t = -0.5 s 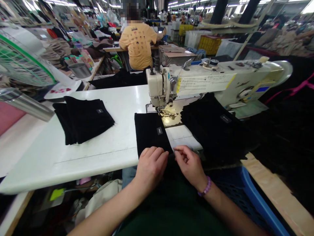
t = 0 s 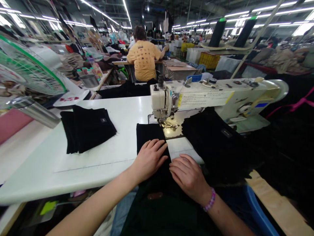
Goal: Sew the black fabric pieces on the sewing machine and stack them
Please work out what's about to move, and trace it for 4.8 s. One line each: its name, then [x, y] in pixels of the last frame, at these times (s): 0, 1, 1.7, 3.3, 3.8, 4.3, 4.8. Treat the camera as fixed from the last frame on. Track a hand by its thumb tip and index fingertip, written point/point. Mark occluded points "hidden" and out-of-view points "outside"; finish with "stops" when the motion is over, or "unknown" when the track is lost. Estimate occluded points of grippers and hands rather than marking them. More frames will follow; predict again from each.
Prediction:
black fabric piece with label: [150, 139] [149, 129] [147, 117] [122, 129] [87, 127] stops
black fabric piece with label: [215, 139] [215, 139] [215, 139] hidden [217, 135] [168, 155] [171, 175]
left hand: [165, 156]/[169, 145] [163, 148]/[165, 147] [159, 130]/[161, 131] [113, 115]/[109, 116] [133, 123]/[133, 120] [156, 128]/[160, 133] [172, 154]/[166, 163]
right hand: [173, 169]/[168, 172] [165, 143]/[161, 145] [163, 134]/[161, 136] unknown

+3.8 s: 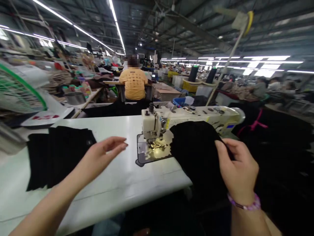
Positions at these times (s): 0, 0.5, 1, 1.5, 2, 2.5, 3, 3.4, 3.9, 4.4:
black fabric piece with label: [201, 157] [159, 179] [163, 201] [165, 198] [163, 203] [163, 206] [162, 208] [157, 195] [157, 190] [167, 200]
left hand: [126, 147]/[125, 142] [149, 152]/[152, 156] [164, 178]/[157, 189] [157, 173]/[158, 168] [159, 172]/[161, 170] [158, 176]/[160, 178] [159, 176]/[163, 175] [140, 171]/[140, 173] [130, 164]/[125, 160] [163, 165]/[167, 171]
right hand: [218, 144]/[219, 143] [173, 171]/[173, 175] [163, 169]/[162, 162] [164, 172]/[167, 169] [168, 170]/[163, 172] [165, 175]/[164, 176] [164, 178]/[162, 181] [173, 177]/[177, 178] [177, 163]/[175, 154] [170, 169]/[167, 158]

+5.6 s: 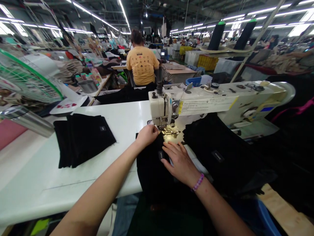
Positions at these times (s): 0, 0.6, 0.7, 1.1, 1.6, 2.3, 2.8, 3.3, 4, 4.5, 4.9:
black fabric piece with label: [155, 167] [154, 167] [155, 166] [156, 164] [151, 161] [146, 166] [150, 168] [156, 165] [155, 161] [154, 158] [150, 149]
left hand: [156, 132]/[157, 135] [157, 131]/[157, 134] [157, 131]/[156, 134] [153, 143]/[152, 134] [148, 200]/[141, 196] [138, 207]/[140, 212] [137, 204]/[143, 213] [142, 204]/[146, 212] [166, 194]/[168, 187] [170, 183]/[171, 177] [168, 169]/[170, 156]
right hand: [164, 159]/[161, 149] [163, 157]/[161, 148] [163, 157]/[161, 148] [168, 158]/[163, 151] [154, 191]/[150, 194] [151, 199]/[135, 199] [169, 186]/[156, 176] [177, 180]/[176, 191] [174, 179]/[175, 190] [178, 185]/[174, 184] [173, 185]/[168, 187]

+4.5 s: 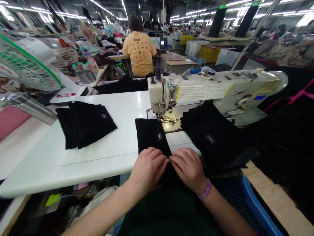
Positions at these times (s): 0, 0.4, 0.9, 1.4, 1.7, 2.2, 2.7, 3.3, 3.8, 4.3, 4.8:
black fabric piece with label: [152, 140] [149, 133] [148, 128] [147, 120] [145, 115] [143, 111] [142, 111] [140, 126] [143, 126] [89, 124] [91, 120]
black fabric piece with label: [215, 133] [215, 133] [215, 133] [215, 133] [215, 133] [215, 133] [215, 133] [215, 133] [202, 129] [205, 128] [169, 146]
left hand: [166, 159]/[168, 156] [165, 151]/[167, 140] [163, 144]/[165, 140] [160, 137]/[163, 137] [158, 130]/[159, 131] [157, 122]/[158, 124] [156, 125]/[157, 118] [130, 117]/[126, 116] [136, 117]/[132, 115] [87, 102]/[71, 94] [157, 137]/[159, 137]
right hand: [173, 161]/[169, 160] [169, 161]/[165, 164] [165, 145]/[163, 148] [162, 133]/[159, 134] [162, 128]/[158, 129] [162, 132]/[159, 132] [170, 134]/[166, 130] [191, 133]/[195, 132] [199, 132]/[203, 130] [200, 131]/[203, 130] [154, 166]/[151, 163]

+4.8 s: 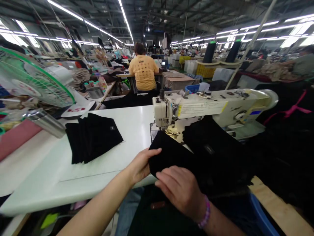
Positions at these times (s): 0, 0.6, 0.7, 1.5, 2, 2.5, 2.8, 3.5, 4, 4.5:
black fabric piece with label: [174, 161] [154, 152] [154, 151] [179, 176] [179, 183] [183, 176] [170, 168] [167, 173] [168, 179] [153, 165]
left hand: [162, 151]/[164, 151] [139, 140]/[144, 139] [137, 142]/[141, 139] [177, 162]/[180, 157] [173, 147]/[179, 142] [168, 136]/[167, 143] [174, 137]/[165, 143] [165, 147]/[169, 146] [165, 149]/[168, 150] [131, 136]/[134, 135]
right hand: [160, 181]/[157, 177] [179, 158]/[179, 156] [184, 154]/[184, 151] [186, 151]/[178, 144] [181, 152]/[176, 144] [174, 146]/[172, 145] [169, 148]/[171, 143] [169, 147]/[167, 148] [168, 150]/[165, 152] [177, 166]/[174, 165]

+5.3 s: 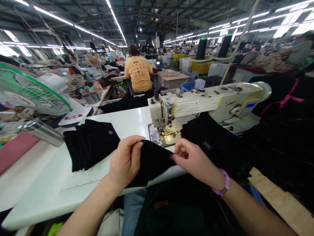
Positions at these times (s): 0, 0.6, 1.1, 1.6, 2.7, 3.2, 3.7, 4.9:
black fabric piece with label: [150, 163] [142, 160] [144, 163] [157, 168] [158, 169] [157, 165] [157, 163] [152, 159]
left hand: [139, 143]/[141, 139] [125, 134]/[127, 133] [124, 137]/[125, 137] [119, 144]/[122, 141] [158, 138]/[159, 141] [157, 135]/[157, 137] [158, 134]/[157, 136] [140, 172]/[136, 167]
right hand: [167, 166]/[175, 162] [166, 167]/[166, 154] [171, 152]/[171, 152] [177, 140]/[176, 139] [167, 157]/[165, 154] [166, 151]/[161, 147] [165, 150]/[160, 146] [164, 170]/[158, 160]

